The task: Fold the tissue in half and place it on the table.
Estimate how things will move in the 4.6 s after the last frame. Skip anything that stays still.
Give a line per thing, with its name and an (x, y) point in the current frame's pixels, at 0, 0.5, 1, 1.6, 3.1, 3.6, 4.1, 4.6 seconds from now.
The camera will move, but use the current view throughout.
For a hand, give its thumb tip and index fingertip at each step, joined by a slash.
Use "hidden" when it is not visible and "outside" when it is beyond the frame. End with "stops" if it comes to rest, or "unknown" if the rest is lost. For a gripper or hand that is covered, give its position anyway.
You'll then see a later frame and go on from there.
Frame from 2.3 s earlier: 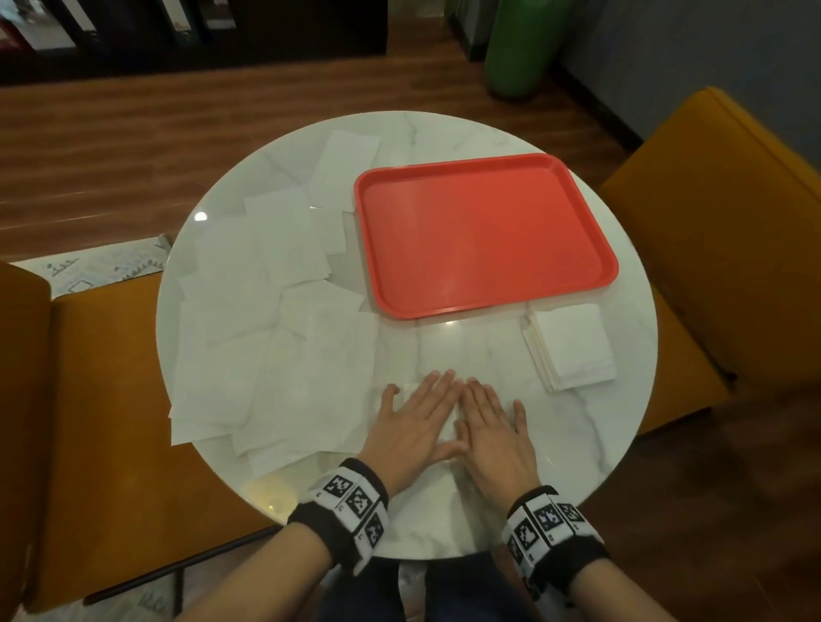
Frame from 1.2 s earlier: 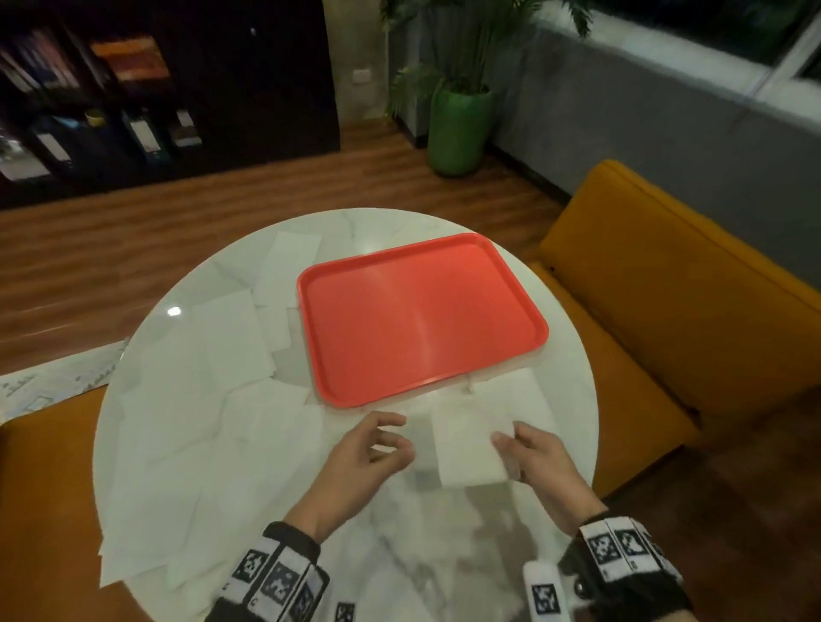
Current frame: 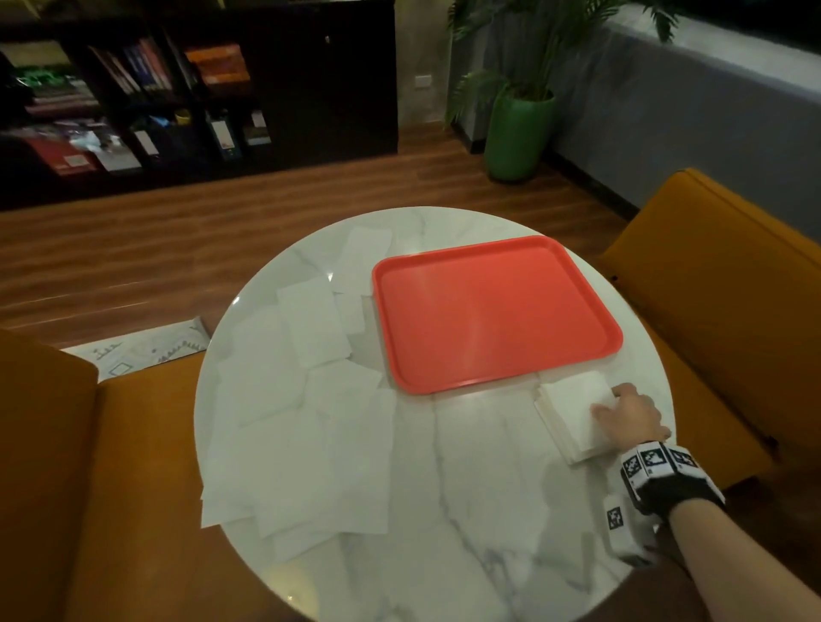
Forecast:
white paper tissue: (362, 459) (362, 459) (387, 459) (422, 460) (435, 497) (445, 490) (450, 492) (439, 492)

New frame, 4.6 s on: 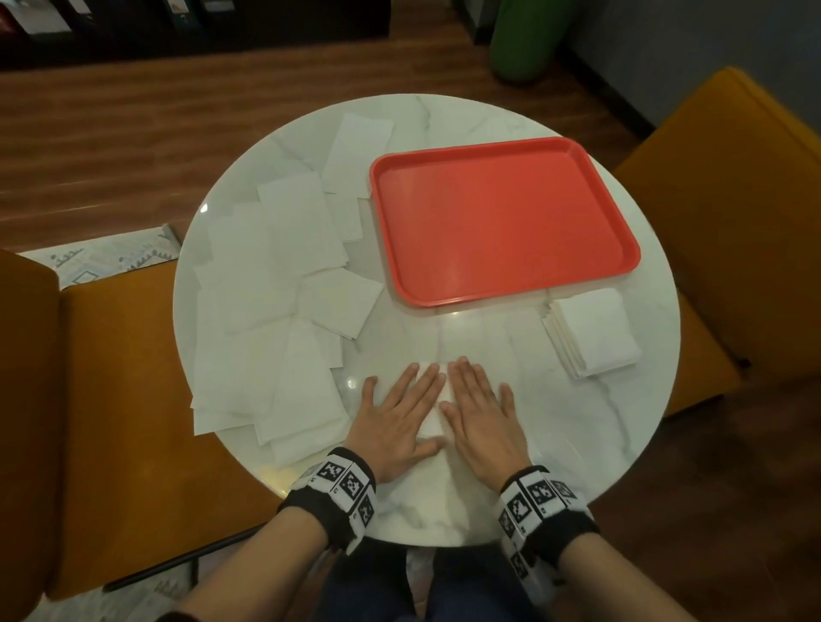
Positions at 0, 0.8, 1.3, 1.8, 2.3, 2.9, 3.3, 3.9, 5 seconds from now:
white paper tissue: (443, 404) (455, 417) (592, 346) hidden hidden (602, 327) stops
white paper tissue: (340, 301) (340, 301) (340, 301) (340, 301) (340, 301) (340, 301) (340, 296) (341, 287) (374, 363)
left hand: (443, 442)/(433, 391) (445, 405)/(442, 372) (514, 355)/(508, 337) unknown
right hand: (446, 402)/(455, 363) (470, 409)/(479, 360) (621, 329)/(613, 337) unknown

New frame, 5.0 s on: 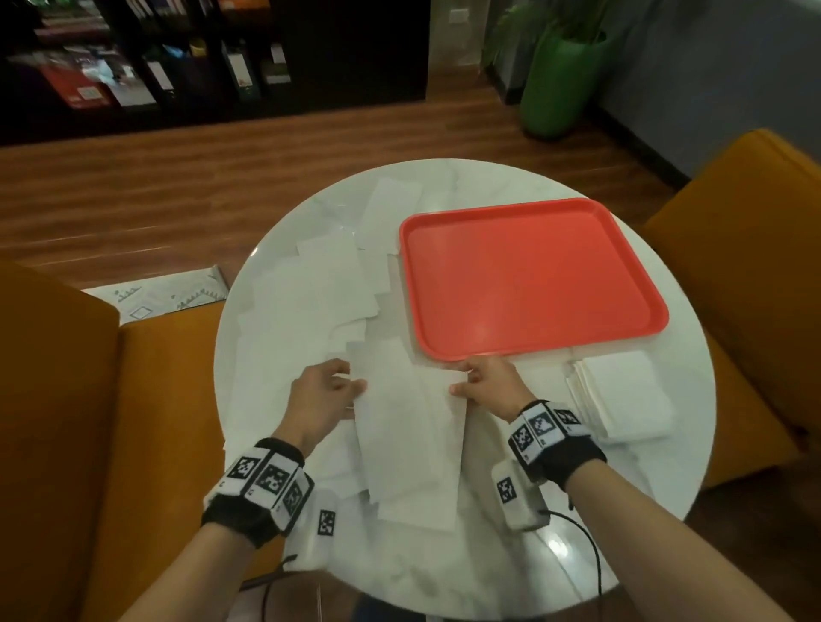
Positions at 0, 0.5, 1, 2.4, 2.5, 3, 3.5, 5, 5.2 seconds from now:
white paper tissue: (394, 417) (408, 420) (415, 418) (413, 458) (419, 455) (413, 451) (427, 455) hidden hidden
white paper tissue: (434, 462) hidden hidden (423, 407) stops
left hand: (363, 381)/(356, 372) (393, 362)/(407, 342) (396, 412)/(384, 382) (398, 453)/(401, 409) (410, 458)/(417, 420) (409, 472)/(401, 430) (430, 451)/(428, 411) unknown
right hand: (451, 391)/(450, 376) (449, 362)/(438, 335) (451, 372)/(448, 365) (424, 495)/(412, 486) (421, 498)/(412, 487) (409, 461)/(419, 413) (433, 456)/(442, 414) unknown

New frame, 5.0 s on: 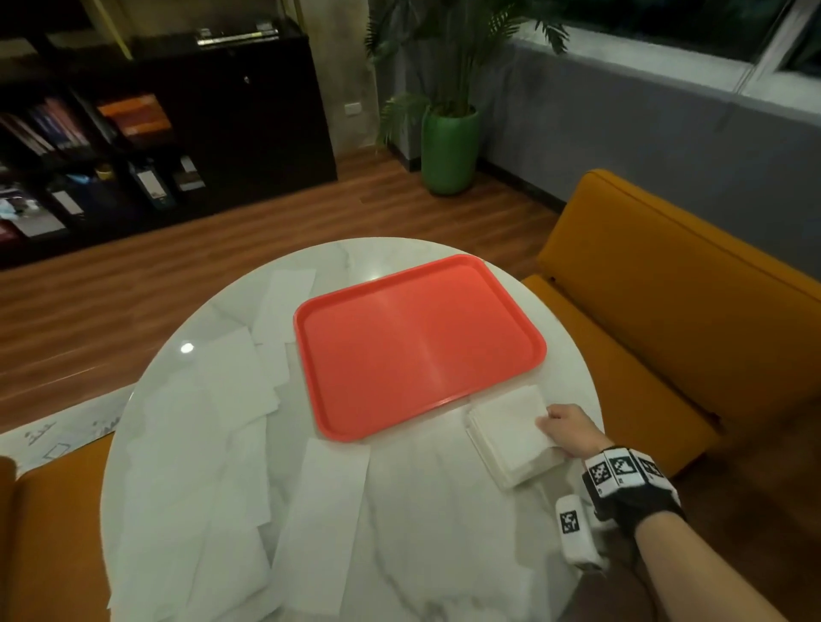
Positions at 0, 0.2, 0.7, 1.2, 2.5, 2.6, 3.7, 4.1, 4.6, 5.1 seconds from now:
white paper tissue: (321, 523) (321, 523) (321, 523) hidden (361, 537) (359, 536) (359, 531) (369, 543) (475, 452) (501, 440)

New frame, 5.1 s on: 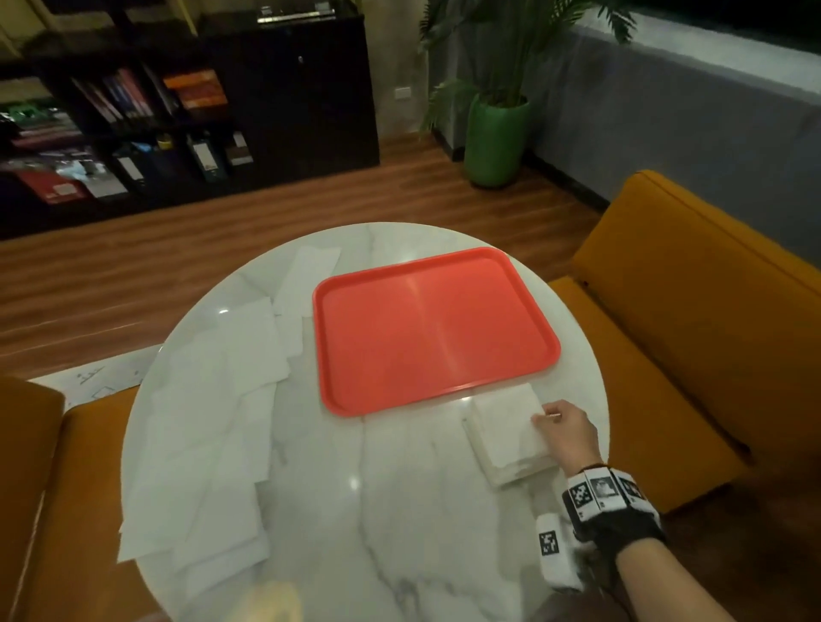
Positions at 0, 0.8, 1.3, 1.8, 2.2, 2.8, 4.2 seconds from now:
white paper tissue: (492, 436) (526, 428) stops
white paper tissue: (218, 507) (218, 507) (210, 497) (200, 487) (191, 477) (269, 467) (320, 504)

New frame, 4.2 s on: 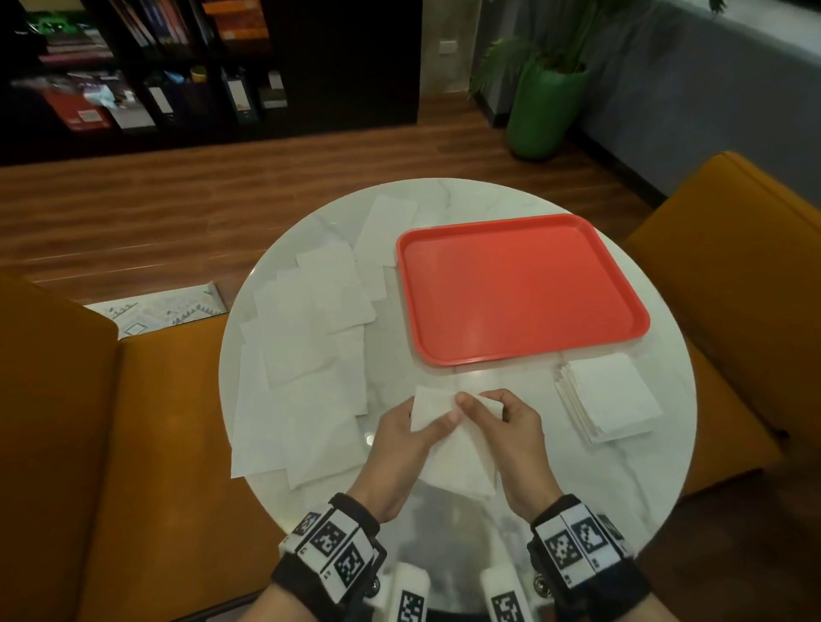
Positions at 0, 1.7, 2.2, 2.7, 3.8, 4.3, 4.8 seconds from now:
white paper tissue: (455, 439) (498, 409) stops
white paper tissue: (346, 368) (346, 368) hidden hidden (273, 309) (318, 380) (360, 357)

